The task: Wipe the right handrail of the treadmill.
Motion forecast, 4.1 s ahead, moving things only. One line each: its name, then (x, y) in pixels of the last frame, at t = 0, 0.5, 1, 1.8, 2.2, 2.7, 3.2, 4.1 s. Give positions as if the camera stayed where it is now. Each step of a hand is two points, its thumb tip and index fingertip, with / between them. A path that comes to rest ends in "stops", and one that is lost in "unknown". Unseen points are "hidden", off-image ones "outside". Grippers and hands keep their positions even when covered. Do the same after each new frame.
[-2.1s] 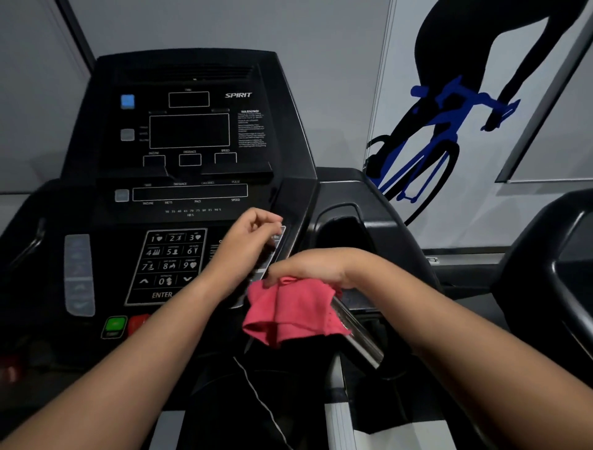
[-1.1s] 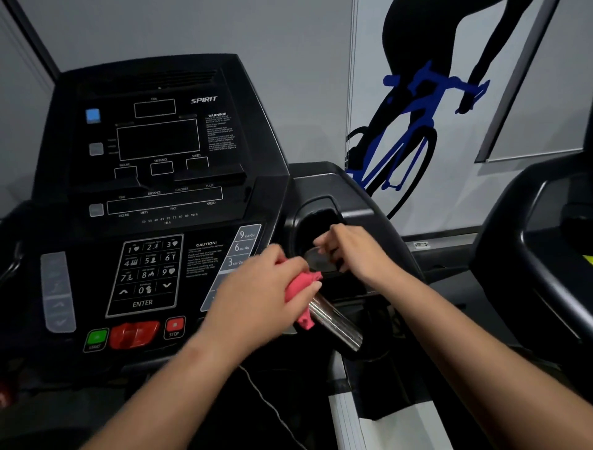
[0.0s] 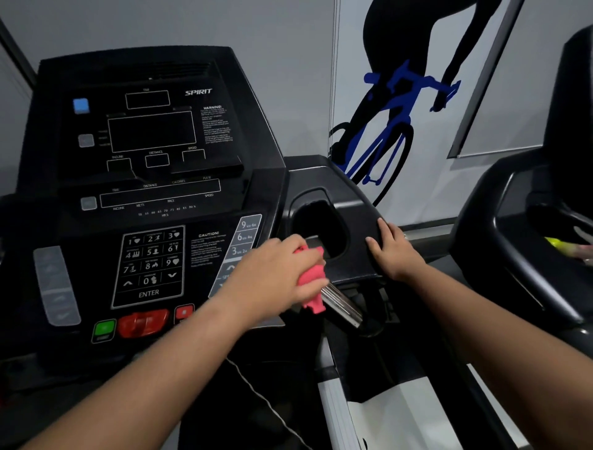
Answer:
pink cleaning cloth: (312, 276) (281, 294) (326, 272) (313, 271) (298, 279) (314, 283) (318, 284) (345, 308)
left hand: (329, 276)/(321, 262) (337, 258)/(319, 276) (343, 256)/(316, 265) (325, 291)/(325, 270) (311, 275)/(291, 254) (334, 265)/(316, 273) (318, 308)/(330, 278) (333, 322)/(338, 296)
right hand: (368, 236)/(380, 218) (365, 230)/(382, 217) (368, 224)/(382, 216) (372, 224)/(385, 219) stops

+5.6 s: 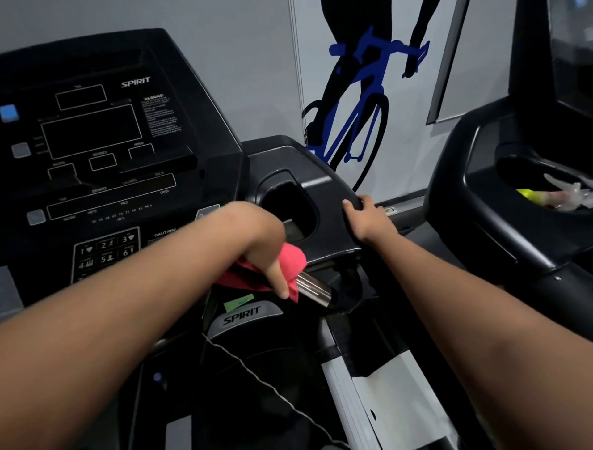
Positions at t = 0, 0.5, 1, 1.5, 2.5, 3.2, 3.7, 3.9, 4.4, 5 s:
pink cleaning cloth: (284, 267) (303, 281) (253, 270) (290, 294) (269, 194) (360, 242) (297, 291) (302, 292) (294, 279) (304, 274)
left hand: (289, 296)/(260, 264) (313, 286)/(311, 289) (278, 227)/(287, 233) (240, 249)/(279, 260) (238, 135)/(251, 128) (277, 220)/(285, 236) (254, 223)/(258, 222) (244, 205)/(251, 208) (251, 200)/(267, 210) (279, 221)/(294, 237)
right hand: (345, 198)/(359, 197) (345, 199)/(359, 199) (345, 198)/(359, 198) (345, 198)/(359, 197) (301, 211)/(296, 212) (335, 177)/(328, 185) (270, 230)/(264, 242) (277, 227)/(269, 244) (293, 252)/(300, 272) (294, 279)/(305, 278)

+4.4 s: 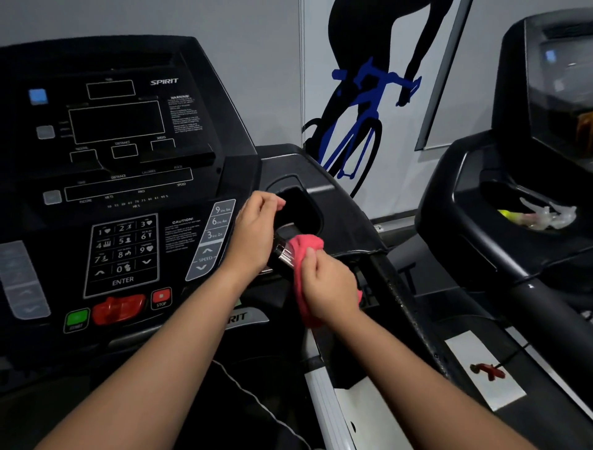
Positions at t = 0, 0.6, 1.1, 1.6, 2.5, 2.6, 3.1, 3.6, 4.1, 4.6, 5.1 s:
pink cleaning cloth: (304, 271) (313, 267) (315, 288) (337, 300) (338, 294) (337, 299) (341, 308) (347, 315) (301, 291) (332, 307) (335, 279)
left hand: (272, 195)/(286, 204) (294, 217)/(307, 232) (289, 218)/(308, 230) (289, 219)/(309, 229) (292, 217)/(310, 227) (293, 219)/(311, 230) (292, 220)/(310, 230) (291, 219)/(309, 229) (290, 219)/(307, 228) (286, 216)/(306, 222) (278, 204)/(298, 212)
right hand: (306, 245)/(308, 266) (305, 270)/(312, 272) (316, 246)/(310, 268) (350, 279)/(338, 281) (337, 282)/(332, 272) (336, 279)/(329, 277) (337, 280)/(328, 281) (339, 281)/(326, 287) (302, 241)/(294, 234) (347, 270)/(327, 280) (272, 244)/(277, 226)

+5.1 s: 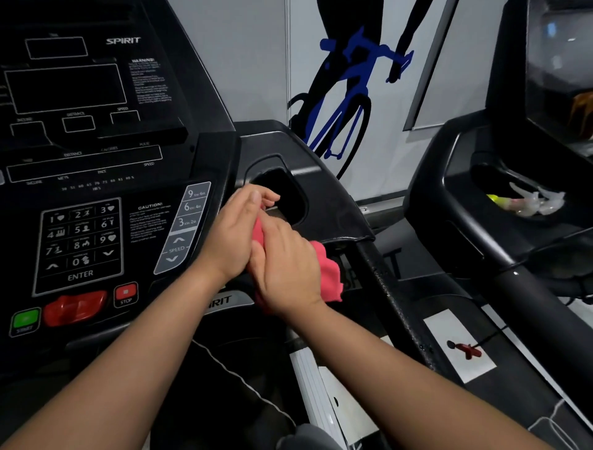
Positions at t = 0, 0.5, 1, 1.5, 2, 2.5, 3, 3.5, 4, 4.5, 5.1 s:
pink cleaning cloth: (320, 271) (324, 273) (313, 267) (274, 272) (282, 278) (290, 262) (316, 298) (331, 303) (319, 283) (313, 308) (298, 180)
left hand: (257, 189)/(280, 198) (256, 187)/(284, 207) (243, 184)/(275, 202) (205, 203)/(207, 204) (209, 206)/(208, 212) (197, 211)/(205, 215) (199, 217)/(206, 222) stops
right hand: (251, 234)/(257, 213) (299, 294)/(315, 284) (239, 244)/(252, 221) (239, 238)/(240, 254) (269, 214)/(258, 238) (267, 277)/(279, 235) (296, 292)/(306, 270) (325, 256)/(308, 269) (247, 247)/(270, 220) (322, 250)/(302, 266) (356, 120)/(330, 122)

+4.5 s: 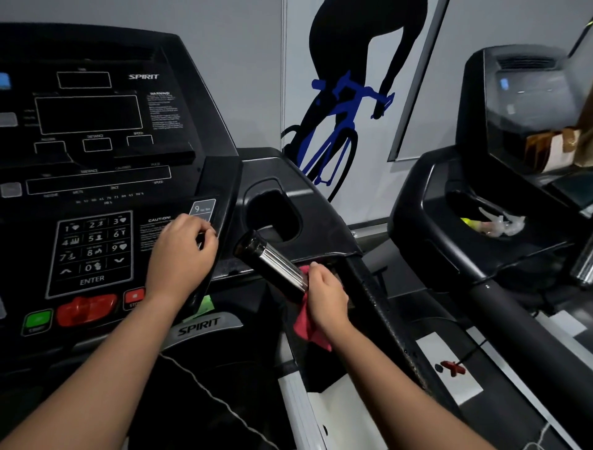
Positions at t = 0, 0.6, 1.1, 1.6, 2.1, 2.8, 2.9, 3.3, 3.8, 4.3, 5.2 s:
pink cleaning cloth: (307, 315) (296, 198) (312, 218) (322, 224) (334, 222) (329, 224) (336, 229) (338, 240) (356, 263) (353, 244) (362, 261)
left hand: (208, 229)/(211, 233) (208, 231)/(211, 234) (206, 227)/(208, 233) (208, 224)/(208, 231) (205, 225)/(207, 231) (289, 226)/(279, 238) (282, 227)/(275, 236) (291, 235)/(276, 249) (296, 244)/(284, 252) (292, 237)/(282, 245) (289, 231)/(279, 244)
right hand: (315, 262)/(297, 276) (345, 150)/(324, 151) (302, 220)/(304, 203) (298, 227)/(297, 214) (334, 210)/(338, 205) (317, 221)/(332, 205) (324, 216)/(338, 208) (339, 220)/(345, 226) (356, 236)/(343, 244) (337, 232)/(358, 233) (346, 265)/(344, 273)

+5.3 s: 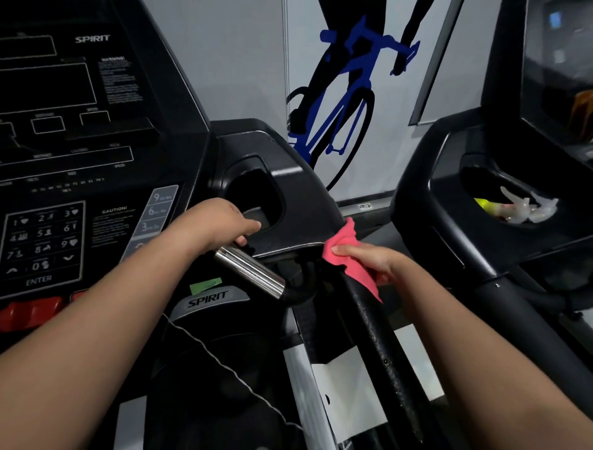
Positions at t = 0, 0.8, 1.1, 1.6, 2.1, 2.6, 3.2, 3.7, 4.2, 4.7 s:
pink cleaning cloth: (348, 255) (342, 256) (340, 245) (345, 256) (381, 249) (350, 256) (369, 269) (339, 261) (377, 263) (353, 245)
right hand: (323, 256)/(328, 259) (315, 266)/(334, 233) (311, 261)/(340, 239) (321, 254)/(339, 220) (355, 239)/(358, 240) (312, 271)/(314, 261) (327, 265)/(324, 261) (328, 268)/(320, 265) (378, 233)/(368, 237) (345, 244)/(347, 240)

